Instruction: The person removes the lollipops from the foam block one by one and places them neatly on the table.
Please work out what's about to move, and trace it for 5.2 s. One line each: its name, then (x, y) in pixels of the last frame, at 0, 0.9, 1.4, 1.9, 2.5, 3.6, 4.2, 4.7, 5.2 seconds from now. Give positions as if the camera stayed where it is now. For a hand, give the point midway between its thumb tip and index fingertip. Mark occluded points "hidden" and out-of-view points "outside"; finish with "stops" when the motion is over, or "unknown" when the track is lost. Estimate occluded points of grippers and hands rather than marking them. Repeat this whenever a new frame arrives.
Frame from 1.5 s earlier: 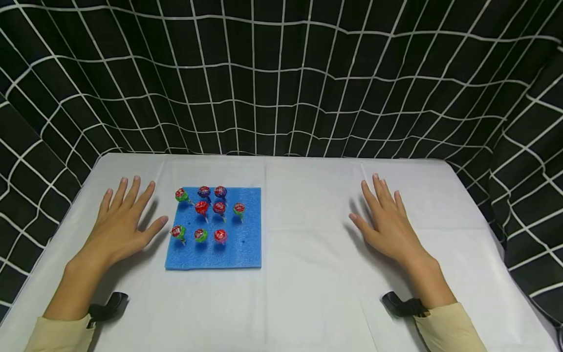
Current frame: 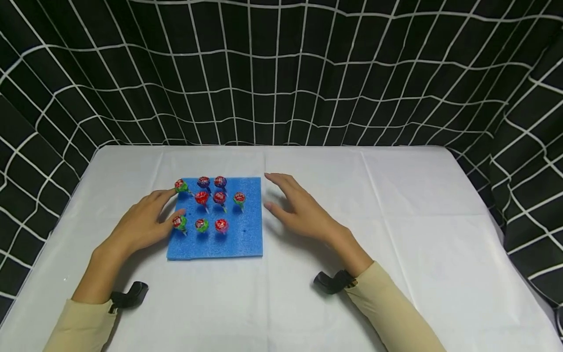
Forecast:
green wrapped lollipop: (240, 199) (238, 200) (238, 201) (238, 200) (238, 199) (249, 185) (269, 197) (274, 204) (274, 203)
right hand: (279, 188) (254, 197) (251, 198) (253, 198) (254, 196) (264, 187) (284, 196) (288, 202) (286, 201)

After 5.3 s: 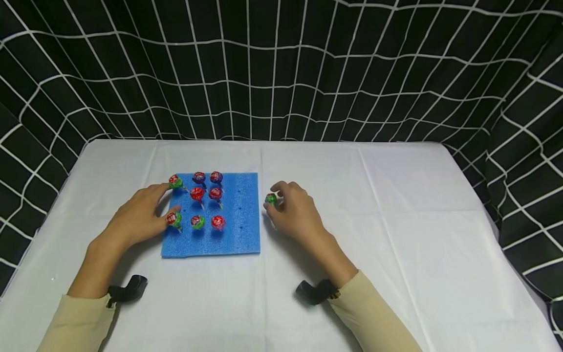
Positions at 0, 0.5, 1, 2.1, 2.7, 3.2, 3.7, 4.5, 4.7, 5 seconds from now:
pink wrapped lollipop: (218, 223) (218, 223) (218, 221) (219, 207) (248, 201) (274, 194) (282, 195) stops
right hand: (282, 196) (251, 211) (234, 220) (236, 207) (263, 200) (285, 195) (295, 194) (296, 197) (296, 196) (288, 195)

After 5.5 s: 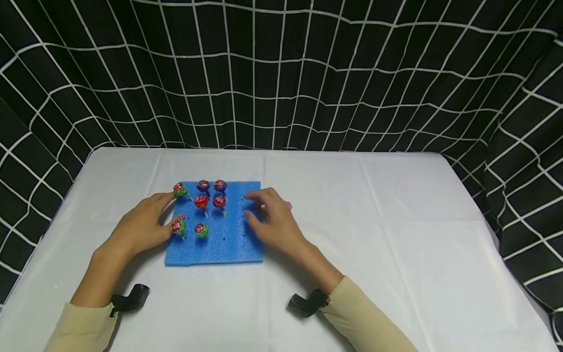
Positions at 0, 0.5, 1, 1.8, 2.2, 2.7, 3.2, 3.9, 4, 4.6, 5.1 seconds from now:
dark red lollipop with yellow stick: (219, 201) (219, 201) (218, 203) (219, 198) (230, 194) (261, 192) (289, 196) (301, 203) (300, 204) stops
right hand: (262, 202) (241, 202) (235, 200) (239, 197) (247, 193) (274, 194) (300, 198) (313, 203) (314, 204) (309, 203) (305, 198)

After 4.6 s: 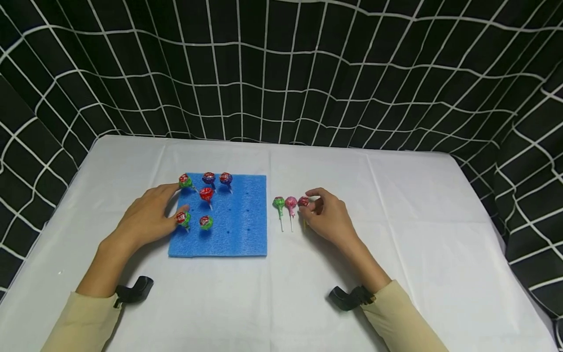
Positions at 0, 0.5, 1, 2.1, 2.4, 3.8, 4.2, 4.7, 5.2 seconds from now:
green wrapped lollipop: (206, 224) (206, 224) (206, 224) (206, 224) (204, 220) (198, 221) (196, 221) (202, 211) (230, 200)
right hand: (314, 199) (311, 195) (287, 198) (231, 220) (226, 217) (220, 217) (220, 216) (225, 208) (250, 199)

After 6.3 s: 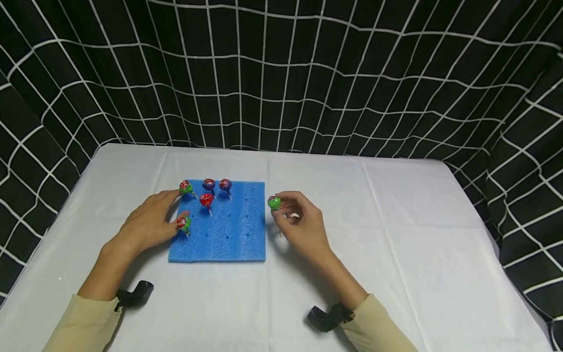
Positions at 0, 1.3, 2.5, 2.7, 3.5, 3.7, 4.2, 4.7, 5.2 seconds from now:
green wrapped lollipop: (274, 203) (316, 206) stops
right hand: (287, 203) (326, 205) (326, 206) (328, 205) (290, 194) (279, 192) (255, 189) (246, 186) (243, 185)

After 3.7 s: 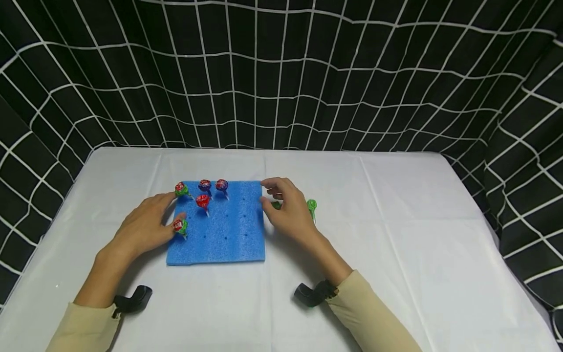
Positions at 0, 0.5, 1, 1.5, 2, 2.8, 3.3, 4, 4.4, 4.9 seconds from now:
purple wrapped lollipop: (222, 185) (222, 185) (222, 185) (221, 185) (221, 185) (233, 182) (241, 185) (275, 189) (293, 194) (314, 195)
right hand: (276, 190) (252, 188) (242, 185) (240, 185) (240, 184) (250, 181) (258, 186) (288, 191) (304, 195) (323, 196)

